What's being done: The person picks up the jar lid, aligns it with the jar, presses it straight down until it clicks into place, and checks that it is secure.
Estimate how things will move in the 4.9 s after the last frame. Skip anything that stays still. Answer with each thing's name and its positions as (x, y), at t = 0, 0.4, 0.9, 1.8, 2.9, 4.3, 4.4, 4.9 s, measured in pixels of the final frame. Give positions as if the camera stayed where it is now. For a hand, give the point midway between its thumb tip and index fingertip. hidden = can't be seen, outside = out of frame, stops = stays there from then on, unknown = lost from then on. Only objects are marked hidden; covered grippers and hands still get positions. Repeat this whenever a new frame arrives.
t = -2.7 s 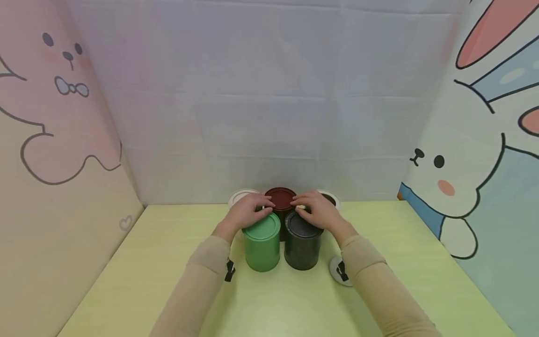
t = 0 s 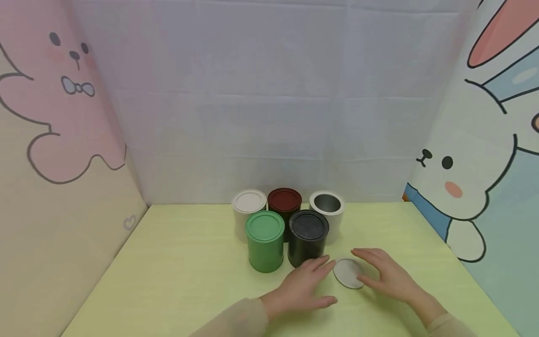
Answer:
white round jar lid: (349, 273) (349, 273) (351, 273) (351, 279) (359, 263) (346, 226) (344, 223) (331, 204)
left hand: (335, 280) (345, 277) (347, 277) (342, 284) (351, 265) (337, 227) (334, 223) (323, 204)
right hand: (354, 265) (355, 270) (356, 273) (354, 280) (365, 266) (354, 228) (352, 225) (341, 205)

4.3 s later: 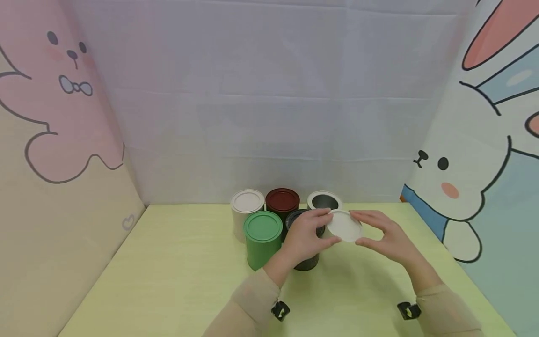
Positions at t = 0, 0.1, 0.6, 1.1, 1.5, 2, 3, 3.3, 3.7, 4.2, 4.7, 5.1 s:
white round jar lid: (344, 226) (342, 222) (329, 203) (327, 196) (325, 199) (325, 201) stops
left hand: (335, 227) (332, 223) (321, 204) (318, 198) (318, 201) (318, 208) stops
right hand: (352, 228) (349, 225) (338, 205) (336, 198) (333, 200) (334, 202) (336, 209) (336, 210) (336, 211) (336, 208) (332, 204) (332, 203)

